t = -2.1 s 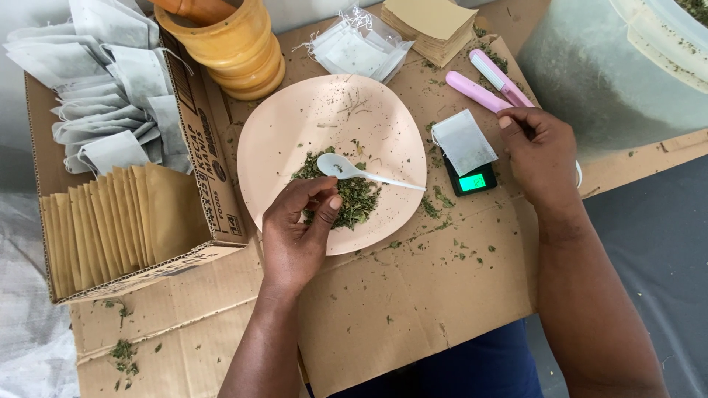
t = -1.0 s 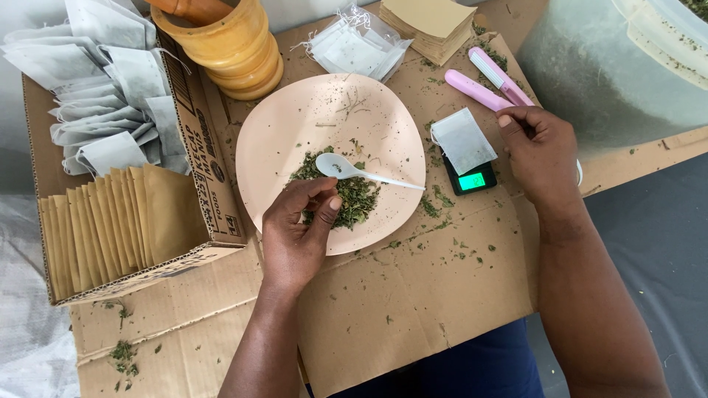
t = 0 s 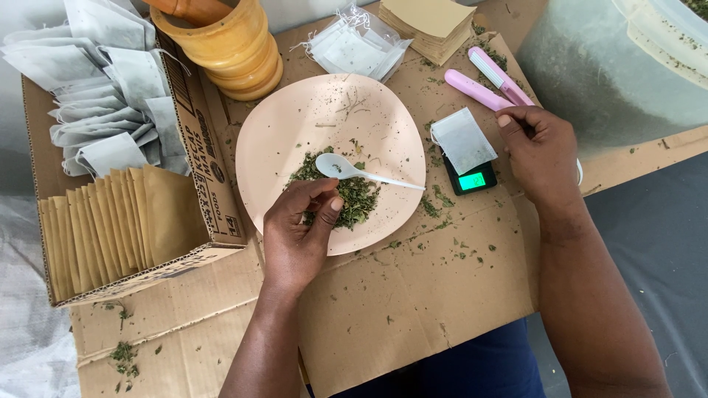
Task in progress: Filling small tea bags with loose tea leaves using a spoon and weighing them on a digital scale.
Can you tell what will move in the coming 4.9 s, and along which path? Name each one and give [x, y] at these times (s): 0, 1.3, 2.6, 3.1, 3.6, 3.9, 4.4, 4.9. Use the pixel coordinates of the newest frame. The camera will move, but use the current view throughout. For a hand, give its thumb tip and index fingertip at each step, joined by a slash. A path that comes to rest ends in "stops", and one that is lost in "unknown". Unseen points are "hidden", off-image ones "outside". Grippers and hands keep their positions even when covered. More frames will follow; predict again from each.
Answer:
white drawstring tea bag: [464, 140] [464, 140] [473, 121] [475, 120] [461, 137] [463, 142] stops
right hand: [508, 118]/[496, 117] [492, 124]/[488, 116] [501, 118]/[492, 105] [502, 120]/[495, 106] [487, 134]/[480, 118] [491, 136]/[483, 121] [496, 126]/[486, 117] [496, 125]/[487, 118]

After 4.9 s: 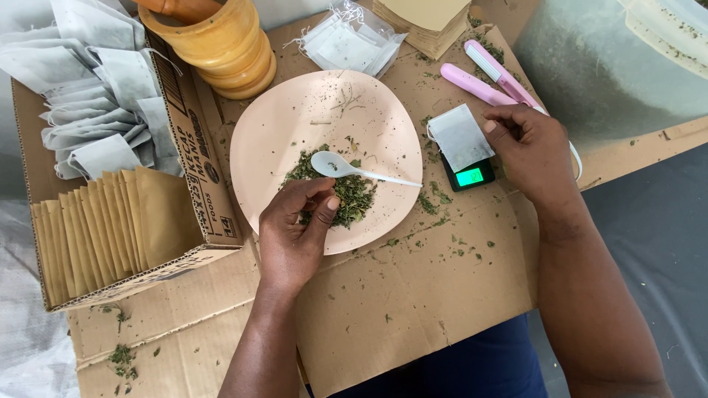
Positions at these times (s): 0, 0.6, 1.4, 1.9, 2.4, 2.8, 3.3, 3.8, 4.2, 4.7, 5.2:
white drawstring tea bag: [460, 137] [460, 137] [456, 127] [334, 198] [318, 188] stops
left hand: [334, 197]/[332, 181] [334, 197]/[333, 182] [344, 204]/[336, 179] [328, 201]/[324, 187] [309, 190]/[305, 181] stops
right hand: [493, 120]/[484, 112] [481, 111]/[468, 106] [493, 124]/[476, 111] [396, 221]/[386, 184] [497, 177]/[497, 153] [493, 180]/[491, 163] [491, 179]/[489, 165] [461, 187]/[472, 147] stops

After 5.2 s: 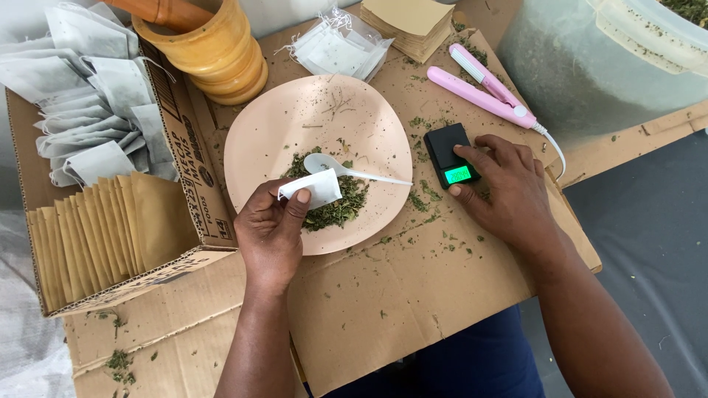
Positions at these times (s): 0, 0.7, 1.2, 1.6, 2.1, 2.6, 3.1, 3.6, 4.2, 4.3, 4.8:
white drawstring tea bag: [311, 189] [312, 189] [312, 189] [311, 189] [311, 189] [312, 189] [316, 191] [329, 199] [416, 140] [439, 125] [457, 128]
left hand: [303, 191]/[299, 183] [302, 190]/[299, 185] [304, 191]/[301, 185] [303, 191]/[301, 185] [302, 191]/[301, 183] [303, 190]/[302, 183] [309, 193]/[307, 185] [319, 197]/[317, 188] [303, 201]/[287, 156] [304, 199]/[285, 158] [308, 198]/[290, 162]
right hand: [448, 185]/[458, 144] [448, 181]/[459, 144] [448, 183]/[457, 145] [451, 185]/[469, 138] [465, 180]/[474, 160] [467, 179]/[474, 162] [486, 167]/[494, 150] [363, 212]/[358, 192] [428, 157]/[428, 148] [456, 140]/[455, 130] [476, 138]/[473, 130]

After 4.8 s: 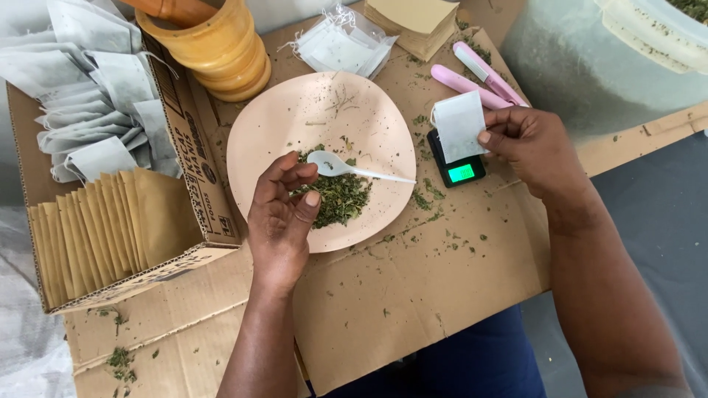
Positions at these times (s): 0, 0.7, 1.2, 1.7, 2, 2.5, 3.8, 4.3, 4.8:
white drawstring tea bag: [460, 127] [457, 134] [457, 133] [457, 133] [457, 133] [457, 133] [457, 133] [456, 135] [374, 138]
left hand: [313, 196]/[295, 159] [315, 196]/[297, 159] [313, 194]/[294, 159] [314, 193]/[293, 157] [314, 194]/[293, 157] [314, 194]/[295, 157] [312, 193]/[293, 159] [308, 193]/[289, 158] [311, 197]/[280, 160]
right hand: [479, 137]/[476, 129] [475, 140]/[472, 127] [499, 120]/[494, 118] [501, 119]/[496, 114] [501, 119]/[497, 116] [502, 119]/[496, 116] [495, 120]/[490, 116] [467, 105]/[468, 87] [397, 114]/[400, 93]

